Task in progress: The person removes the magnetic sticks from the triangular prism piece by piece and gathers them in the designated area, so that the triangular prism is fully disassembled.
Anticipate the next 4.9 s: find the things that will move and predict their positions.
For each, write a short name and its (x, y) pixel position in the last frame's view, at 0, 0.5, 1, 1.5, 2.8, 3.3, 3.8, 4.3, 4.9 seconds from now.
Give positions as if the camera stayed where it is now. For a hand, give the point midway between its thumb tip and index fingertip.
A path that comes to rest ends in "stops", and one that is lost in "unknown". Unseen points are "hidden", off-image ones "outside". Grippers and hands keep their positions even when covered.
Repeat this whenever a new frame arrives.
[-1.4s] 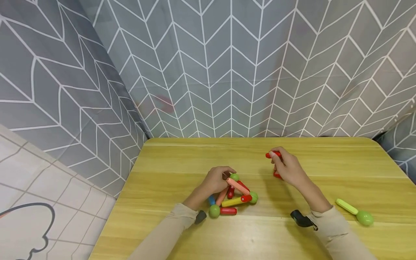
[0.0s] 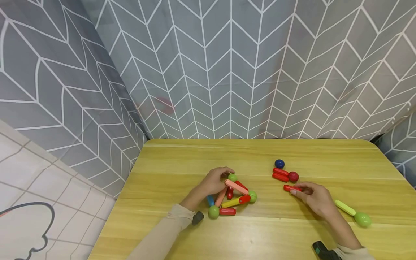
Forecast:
long pink magnetic stick: (237, 186) (237, 186) (237, 186) (237, 186) (237, 184) (238, 181) (242, 176) (251, 173) (255, 169)
right hand: (292, 190) (293, 187) (263, 180) (245, 180) (238, 190) (239, 188) (241, 185) (247, 182) (252, 177)

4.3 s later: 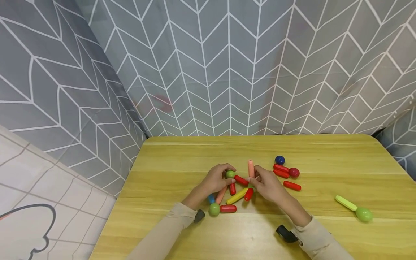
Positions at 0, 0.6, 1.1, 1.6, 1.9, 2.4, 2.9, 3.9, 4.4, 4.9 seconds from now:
long pink magnetic stick: (251, 170) (255, 166) (288, 159) (323, 173) (323, 180) (319, 182) (316, 183) (313, 183) stops
long pink magnetic stick: (221, 194) (221, 194) (221, 194) (221, 194) (221, 194) (221, 194) (221, 194) (221, 188) (221, 182) (221, 179)
short blue magnetic stick: (211, 199) (211, 199) (211, 199) (211, 199) (211, 199) (211, 199) (211, 199) (210, 187) (211, 179) (210, 175)
green magnetic ball: (214, 209) (214, 209) (214, 209) (214, 209) (214, 209) (214, 209) (214, 209) (210, 199) (208, 191) (206, 186)
short red magnetic stick: (228, 209) (228, 209) (228, 209) (228, 209) (228, 209) (228, 209) (228, 209) (223, 205) (220, 198) (217, 195)
left hand: (234, 177) (234, 177) (234, 177) (234, 177) (232, 174) (222, 172) (219, 183) (215, 199) (212, 190) (209, 185)
right hand: (247, 179) (251, 175) (287, 161) (323, 173) (323, 178) (318, 181) (315, 183) stops

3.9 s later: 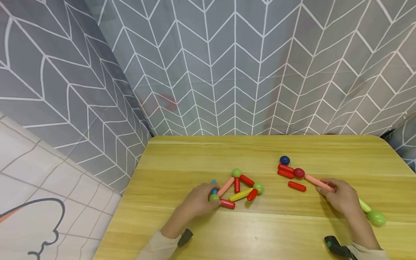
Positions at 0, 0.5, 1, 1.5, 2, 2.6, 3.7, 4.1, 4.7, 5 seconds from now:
long pink magnetic stick: (226, 187) (226, 182) (225, 178) (224, 178) (225, 179) (225, 181) (224, 183) (227, 175) (236, 163) (237, 162)
short blue magnetic stick: (214, 186) (216, 178) (214, 174) (214, 174) (215, 173) (217, 174) (218, 175) (217, 176) stops
green magnetic ball: (214, 199) (212, 190) (210, 185) (209, 185) (210, 185) (212, 185) stops
short red magnetic stick: (228, 204) (224, 198) (221, 194) (220, 193) (221, 194) (223, 195) stops
green magnetic ball: (237, 173) (240, 171) (248, 187) stops
green magnetic ball: (259, 188) (259, 188) (259, 188) (259, 188) hidden hidden hidden (261, 204) (263, 207) (262, 214)
short red magnetic stick: (252, 195) (252, 195) (252, 195) (252, 195) (252, 195) (252, 195) (251, 205) (252, 207) (252, 211) (250, 218)
short red magnetic stick: (237, 186) (238, 183) (237, 185) (237, 185) (237, 185) hidden hidden (240, 192) (243, 187) (239, 197)
short red magnetic stick: (247, 181) (249, 179) (247, 180) (247, 180) (247, 180) hidden hidden hidden (254, 197) (254, 200)
left hand: (219, 199) (217, 189) (214, 184) (212, 183) (213, 183) (215, 183) (215, 185) stops
right hand: (320, 184) (321, 185) (321, 183) (291, 175) (233, 180) (224, 182) (222, 184) (226, 177) (233, 166) (234, 165)

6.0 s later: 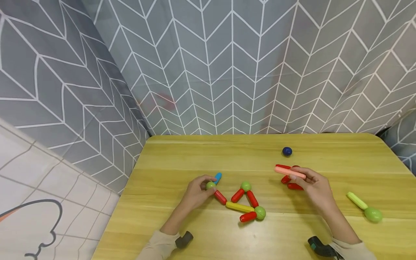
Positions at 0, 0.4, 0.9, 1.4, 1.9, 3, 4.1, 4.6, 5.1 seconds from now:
long pink magnetic stick: (290, 173) (311, 187) (303, 195) (299, 192) (299, 191) stops
left hand: (215, 187) (215, 186) (215, 186) (215, 186) (215, 186) (221, 190) (233, 206) stops
right hand: (290, 173) (310, 187) (304, 192) (300, 187) (299, 190) (271, 204) (252, 213) stops

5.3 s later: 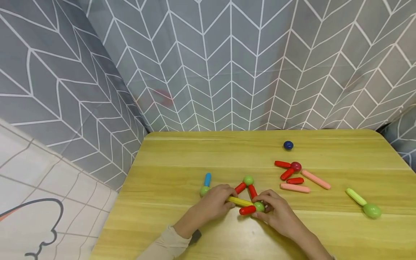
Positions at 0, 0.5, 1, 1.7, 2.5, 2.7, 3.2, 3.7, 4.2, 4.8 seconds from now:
long yellow magnetic stick: (240, 201) (240, 201) (236, 199) (237, 199) (248, 194) (269, 191) (299, 197) (299, 196) (296, 194) (295, 194)
short blue magnetic stick: (207, 180) (207, 180) (207, 180) (207, 180) (207, 180) (207, 180) (201, 187) (196, 193) (198, 195) (205, 186)
green magnetic ball: (204, 191) (204, 191) (204, 191) (204, 191) hidden hidden hidden (199, 204) (201, 206) (202, 200)
short red magnetic stick: (217, 196) (217, 196) (217, 196) (217, 196) (217, 196) (217, 196) (217, 196) (211, 200) (211, 203) (213, 204)
left hand: (234, 204) (234, 203) (230, 201) (232, 201) (226, 198) (225, 199) (217, 190) (205, 192) (206, 197) (206, 187)
right hand: (250, 210) (251, 210) (253, 211) (244, 203) (253, 198) (273, 194) (304, 201) (304, 199) (301, 197) (300, 197)

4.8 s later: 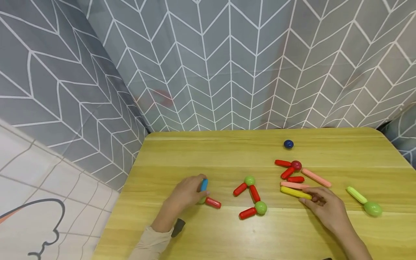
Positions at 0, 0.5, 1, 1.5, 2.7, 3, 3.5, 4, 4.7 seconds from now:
long yellow magnetic stick: (296, 193) (294, 191) (288, 190) (294, 190) stops
short blue magnetic stick: (204, 186) (204, 187) (208, 191) (216, 192) (226, 196) (226, 196) (229, 193) (237, 187) (293, 177)
green magnetic ball: (202, 199) (201, 193) (202, 193) (207, 194) (214, 196) stops
short red magnetic stick: (213, 203) (209, 207) (204, 210) (206, 212) (213, 214) stops
left hand: (206, 187) (206, 188) (205, 195) (211, 197) (220, 202) stops
right hand: (301, 196) (301, 191) (292, 186) (258, 189) (223, 198) (223, 198) (226, 195) (236, 189) (294, 176)

